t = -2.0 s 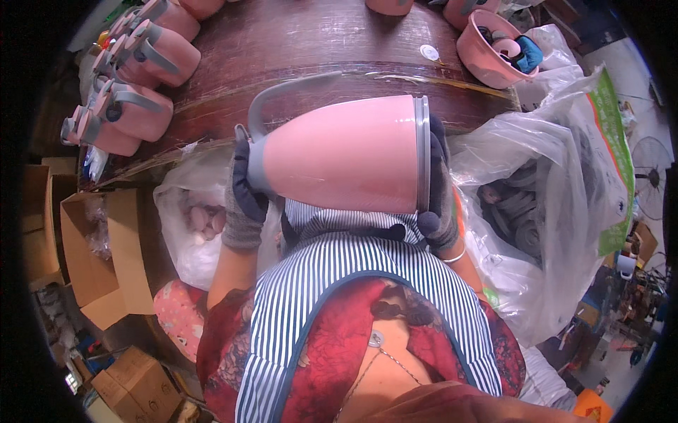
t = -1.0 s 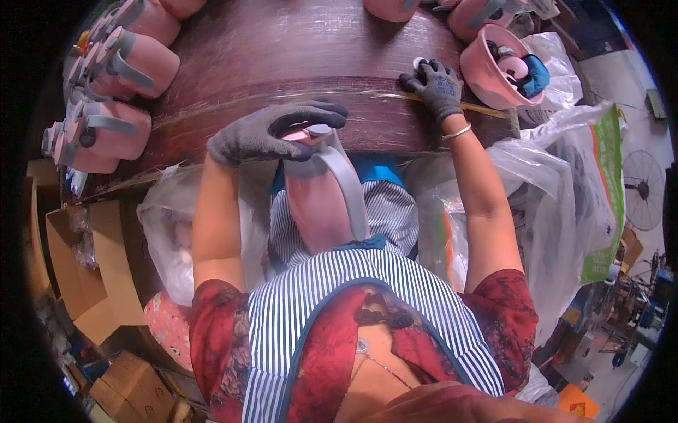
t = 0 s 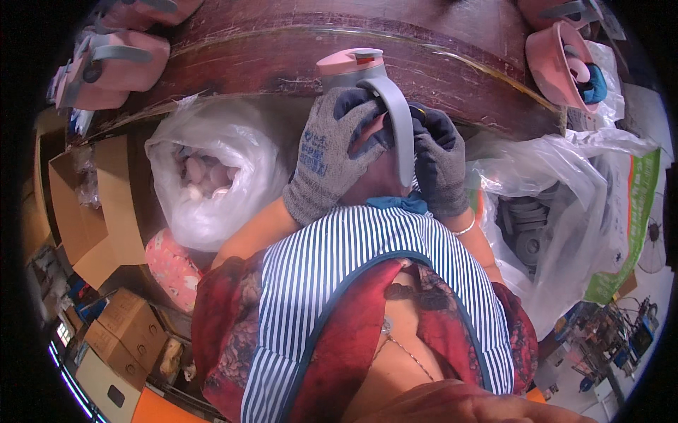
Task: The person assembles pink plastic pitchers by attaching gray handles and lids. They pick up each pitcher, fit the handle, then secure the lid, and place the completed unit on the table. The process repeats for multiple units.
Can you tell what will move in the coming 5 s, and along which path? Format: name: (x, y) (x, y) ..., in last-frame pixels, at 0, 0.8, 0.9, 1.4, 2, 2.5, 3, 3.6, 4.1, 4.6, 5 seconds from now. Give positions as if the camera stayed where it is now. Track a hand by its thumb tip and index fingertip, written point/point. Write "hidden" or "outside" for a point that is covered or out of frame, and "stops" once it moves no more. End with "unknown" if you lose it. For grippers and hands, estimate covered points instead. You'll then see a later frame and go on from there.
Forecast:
pink pitcher with gray handle: (371, 132) (383, 120) (385, 127) (382, 142) (350, 133) outside outside outside stops
round tag with gold string: (416, 111) (437, 41) (423, 40) (435, 60) (294, 119) outside outside outside stops
left hand: (382, 139)/(379, 102) (300, 82)/(341, 55) (344, 85)/(370, 47) (404, 104)/(416, 57) (302, 120)/(280, 98) (365, 125)/(378, 63) (200, 16)/(200, 1) outside unknown
right hand: (413, 127)/(411, 106) (434, 89)/(446, 43) (426, 86)/(436, 37) (413, 101)/(430, 69) (367, 161)/(383, 105) (336, 50)/(330, 12) (359, 50)/(358, 26) (414, 74)/(418, 51) (413, 80)/(416, 58) (465, 164)/(477, 143) (520, 203)/(532, 214)

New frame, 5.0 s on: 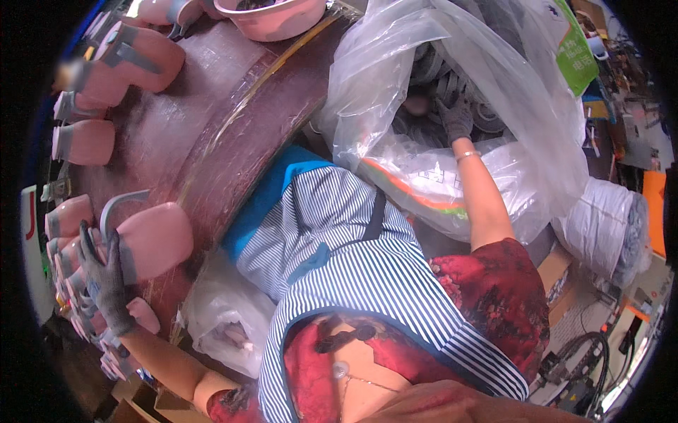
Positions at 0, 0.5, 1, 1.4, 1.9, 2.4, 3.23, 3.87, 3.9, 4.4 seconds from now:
pink pitcher with gray handle: (148, 243) (162, 273) (222, 258) (249, 244) (263, 233) (258, 249) (254, 239) (250, 226) (253, 217) (263, 226)
round gray pitcher base: hidden (447, 118) (314, 207) (318, 197) (308, 188) (267, 237) (273, 220) (298, 190) (304, 175) (303, 201)
left hand: (104, 238)/(84, 225) (132, 324)/(115, 318) (194, 330)/(189, 316) (210, 311)/(211, 295) (215, 299)/(215, 281) (201, 298)/(205, 277) (185, 289)/(195, 267) (172, 280)/(179, 263) (170, 283)/(176, 266) (200, 254)/(219, 238)
right hand: (436, 98)/(458, 89) (434, 130)/(449, 101) (322, 224)/(293, 189) (324, 222)/(309, 181) (313, 211)/(304, 163) (305, 287)/(248, 215) (318, 277)/(256, 197) (322, 149)/(261, 99) (337, 127)/(273, 83) (311, 257)/(231, 164)

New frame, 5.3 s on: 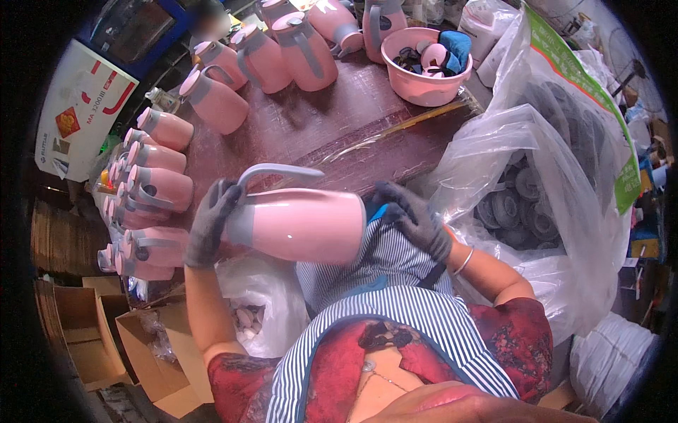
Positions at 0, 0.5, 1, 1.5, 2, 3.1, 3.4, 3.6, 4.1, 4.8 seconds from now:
pink pitcher with gray handle: (299, 225) (331, 238) (325, 228) stops
pink lid with stopper: (433, 57) (429, 57) (428, 54) (391, 11) (346, 95) (362, 61) stops
pink lid with stopper: hidden hidden (409, 73) (409, 73) (409, 73) (341, 60) (343, 50) stops
gray and blue cloth: (456, 51) (456, 51) (450, 44) (419, 34) (397, 121) (401, 131) stops
pink plastic basin: (426, 67) (426, 67) (426, 67) (426, 67) (426, 67) (426, 67) (426, 67) (426, 67) (415, 69) (411, 71)
left hand: (238, 189)/(242, 192) (338, 196)/(334, 172) (301, 167)/(297, 151) (300, 165)/(296, 152) (299, 164)/(296, 150) (339, 143)/(351, 125) (357, 107)/(369, 91) (379, 95)/(386, 70) (389, 94)/(402, 87) (384, 99)/(395, 86)
right hand: (388, 213)/(384, 183) (438, 80)/(417, 61) (429, 89)/(417, 64) (401, 22)/(390, 2) (356, 100)/(351, 95) (352, 67)/(351, 62) (402, 58)/(400, 53) (428, 70)/(428, 61) (411, 90)/(396, 57) (416, 87)/(412, 79)

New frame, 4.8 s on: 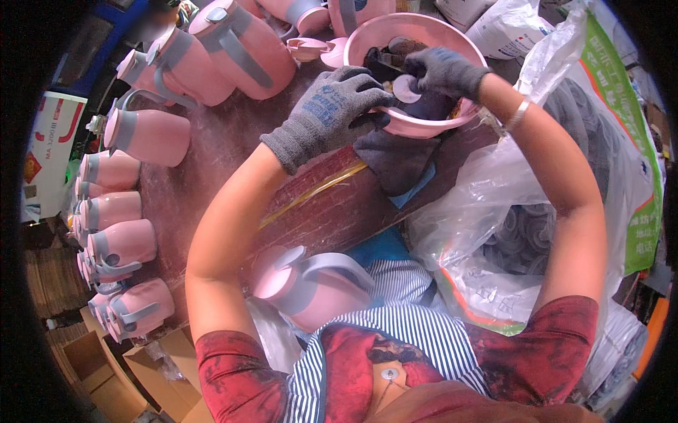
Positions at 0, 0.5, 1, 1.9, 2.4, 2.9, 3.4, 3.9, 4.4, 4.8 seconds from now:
pink pitcher with gray handle: (310, 290) (310, 290) (310, 290) (310, 290) (310, 290) (310, 290) (310, 290) (318, 295) (330, 282) (334, 273)
gray and blue cloth: (398, 164) (398, 164) (398, 164) (398, 164) (398, 164) (415, 166) (420, 174) stops
pink plastic basin: (415, 75) (421, 93) (421, 93) (425, 78) (427, 68) (422, 76) (419, 84) stops
black smartphone: (383, 66) (435, 44) (303, 60) (324, 28) (321, 33) stops
bunch of round tags: (418, 85) (418, 85) (418, 85) (410, 86) (410, 70) (409, 88) (417, 71) (310, 134) (321, 142) (321, 142)
left hand: (374, 116)/(390, 96) (392, 75)/(382, 39) (300, 74)/(295, 25) (328, 39)/(294, 25) (312, 109)/(304, 72) (379, 188)/(410, 179) (328, 231)/(351, 181) (289, 307)/(267, 256) (294, 289)/(276, 245) (271, 178)/(277, 158)
right hand: (416, 87)/(408, 73) (453, 23)/(432, 14) outside (414, 120)/(384, 76) (423, 102)/(398, 64) (408, 113)/(380, 76) (425, 51)/(409, 28) (302, 114)/(283, 86) (320, 100)/(321, 81) (331, 99)/(328, 62)

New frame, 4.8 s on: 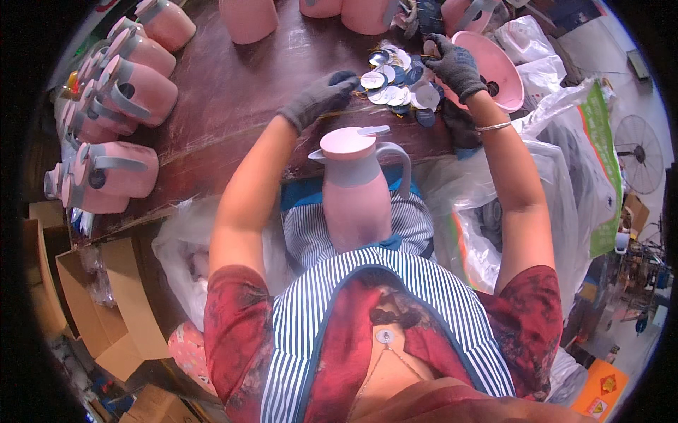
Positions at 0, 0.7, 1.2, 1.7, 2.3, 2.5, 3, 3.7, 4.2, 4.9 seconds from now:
pink pitcher with gray handle: (355, 192) (355, 192) (355, 192) (355, 192) (362, 195) (348, 197) (356, 203) (359, 205) (364, 217) (356, 205)
round tag with gold string: hidden hidden (365, 55) (392, 119) (443, 168) (413, 171) (394, 189) (414, 197) (411, 157) (320, 153)
left hand: (356, 82)/(358, 75) (411, 65)/(406, 46) (362, 50)/(366, 44) (374, 128)/(381, 107) (389, 211)/(374, 167) (346, 221)/(325, 174) (366, 212)/(359, 186) (355, 200)/(364, 190) (400, 176)/(400, 132) (314, 155)/(307, 140)
right hand: (421, 57)/(430, 35) (432, 53)/(428, 33) (439, 46)/(441, 25) (421, 109)/(410, 81) (453, 166)/(443, 155) (411, 174)/(405, 166) (399, 188)/(392, 177) (421, 202)/(415, 169) (411, 165)/(421, 130) (389, 204)/(391, 172)

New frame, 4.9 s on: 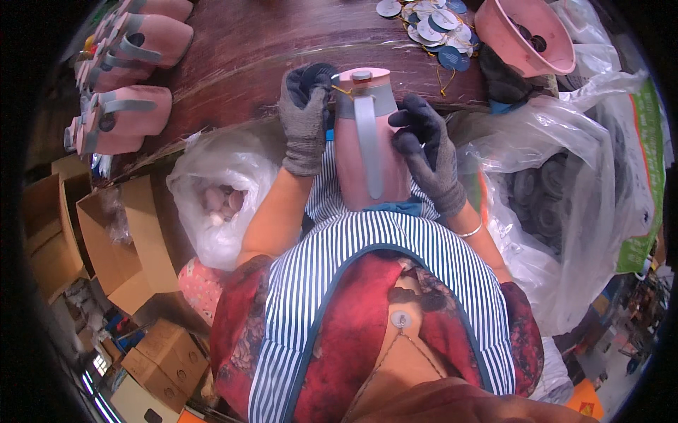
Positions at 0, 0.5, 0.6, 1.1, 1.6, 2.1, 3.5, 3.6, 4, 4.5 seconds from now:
pink pitcher with gray handle: (369, 143) (337, 134) (273, 126) (160, 65) (145, 60) stops
pink pitcher with gray handle: outside outside outside outside outside outside (388, 194) (384, 170) (370, 143) (357, 136)
round gray pitcher base: hidden hidden hidden hidden (462, 171) (438, 159) hidden hidden hidden hidden
round tag with gold string: (453, 59) (453, 59) (453, 59) (453, 59) (453, 59) (453, 59) (453, 59) (453, 59) (453, 59) (440, 96)
left hand: (323, 84)/(317, 68) (290, 141)/(299, 112) (219, 157)/(220, 117) (157, 73)/(146, 74) (172, 51)/(130, 72) unknown
right hand: (400, 143)/(406, 108) (364, 182)/(358, 148) (450, 173)/(453, 152) (510, 177)/(512, 167) (485, 179)/(498, 155) (422, 176)/(442, 140) (425, 164)/(415, 142) (458, 146)/(436, 140) (480, 89)/(485, 71) (443, 123)/(442, 100)

